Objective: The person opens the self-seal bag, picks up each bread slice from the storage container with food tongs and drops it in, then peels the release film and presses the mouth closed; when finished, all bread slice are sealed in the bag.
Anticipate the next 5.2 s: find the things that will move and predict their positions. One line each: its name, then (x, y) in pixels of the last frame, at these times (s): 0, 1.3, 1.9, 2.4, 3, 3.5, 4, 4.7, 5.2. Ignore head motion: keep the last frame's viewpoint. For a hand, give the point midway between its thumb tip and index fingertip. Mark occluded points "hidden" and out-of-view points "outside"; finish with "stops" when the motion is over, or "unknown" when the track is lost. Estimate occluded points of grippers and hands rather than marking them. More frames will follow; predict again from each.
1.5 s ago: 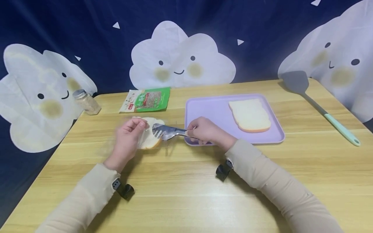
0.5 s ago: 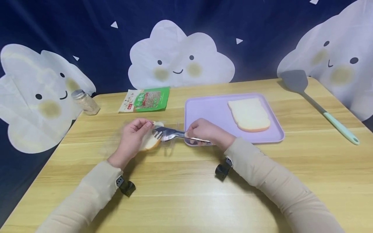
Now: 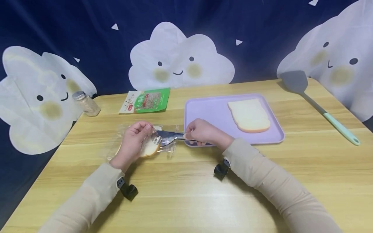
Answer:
metal food tongs: (178, 137) (178, 132) (219, 122) (260, 116) (293, 116) (298, 117) (291, 117) (290, 115) (290, 108)
left hand: (149, 126) (135, 119) (149, 121) stops
right hand: (185, 138) (187, 136) (225, 127) (264, 119) (295, 121) (301, 123) (294, 121) (293, 123) (296, 113)

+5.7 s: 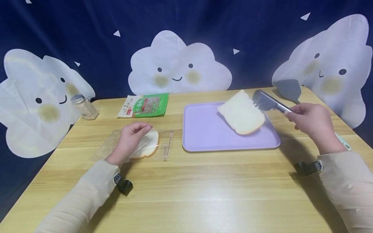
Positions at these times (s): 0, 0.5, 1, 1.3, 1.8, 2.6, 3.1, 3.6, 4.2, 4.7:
metal food tongs: (283, 109) (281, 107) (276, 109) (272, 111) (269, 115) (270, 120) (266, 125) (263, 125) (249, 125) (219, 135)
white bread slice: (242, 113) (238, 113) (232, 115) (229, 116) (227, 117) (226, 118) (227, 115) (226, 116) (219, 113) (190, 128)
right hand: (288, 113) (283, 108) (274, 107) (267, 110) (263, 113) (265, 120) (263, 124) (261, 124) (252, 127) (223, 137)

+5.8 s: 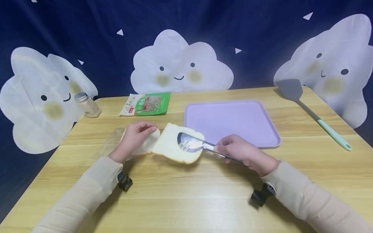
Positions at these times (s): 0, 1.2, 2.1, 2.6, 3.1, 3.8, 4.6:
metal food tongs: (210, 148) (205, 139) (198, 142) (196, 142) (194, 142) (193, 143) (191, 141)
white bread slice: (142, 141) (142, 143) (140, 147) (139, 147) (136, 147) stops
white bread slice: (179, 144) (176, 140) (168, 145) (166, 145) (164, 146) (163, 147) (162, 143)
left hand: (155, 127) (154, 130) (154, 132) (153, 131) (154, 133) (154, 138) (152, 134)
right hand: (215, 152) (211, 143) (203, 143) (201, 143) (199, 143) (200, 145) (197, 145)

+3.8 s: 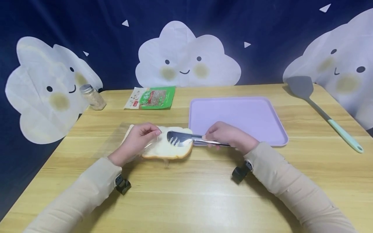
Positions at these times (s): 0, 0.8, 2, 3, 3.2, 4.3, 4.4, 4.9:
metal food tongs: (198, 139) (195, 137) (194, 138) (192, 139) (192, 139) (187, 138) (186, 138) (184, 139)
white bread slice: (167, 142) (166, 138) (164, 143) (162, 144) (162, 143) (157, 140) stops
left hand: (159, 133) (156, 129) (152, 127) (156, 128) (156, 127) (158, 128) (158, 128) (153, 126)
right hand: (204, 142) (201, 141) (201, 141) (200, 141) (199, 141) (193, 141) stops

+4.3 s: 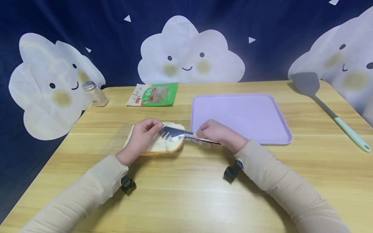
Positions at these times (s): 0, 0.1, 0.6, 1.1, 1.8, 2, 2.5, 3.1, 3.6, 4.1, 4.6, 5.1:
metal food tongs: (189, 135) (188, 135) (186, 137) (185, 136) (183, 139) (182, 139) (190, 138) (194, 139) (192, 139) (191, 137) (187, 139) (185, 140)
white bread slice: (159, 137) (159, 138) (158, 140) (156, 141) (154, 143) (153, 142) (152, 143) (150, 143) (147, 141) (148, 139) (144, 140) (142, 140)
left hand: (160, 125) (160, 125) (155, 123) (159, 126) (162, 129) (161, 129) (152, 124) (161, 129) (162, 130) (158, 126) (159, 128) (159, 130)
right hand: (195, 139) (195, 139) (193, 140) (192, 140) (189, 141) (187, 141) (198, 141) (203, 142) (201, 142) (200, 141) (196, 143) (192, 144)

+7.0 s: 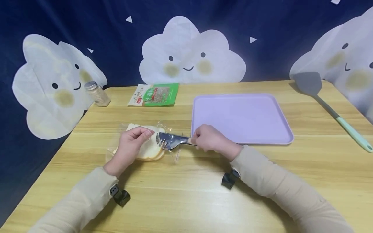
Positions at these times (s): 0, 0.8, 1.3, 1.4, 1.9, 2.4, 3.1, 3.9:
metal food tongs: (184, 140) (191, 134) (213, 127) (217, 127) (238, 122) (263, 121) (291, 119) hidden
right hand: (192, 144) (199, 138) (220, 132) (224, 130) (244, 127) (267, 124) (292, 120) unknown

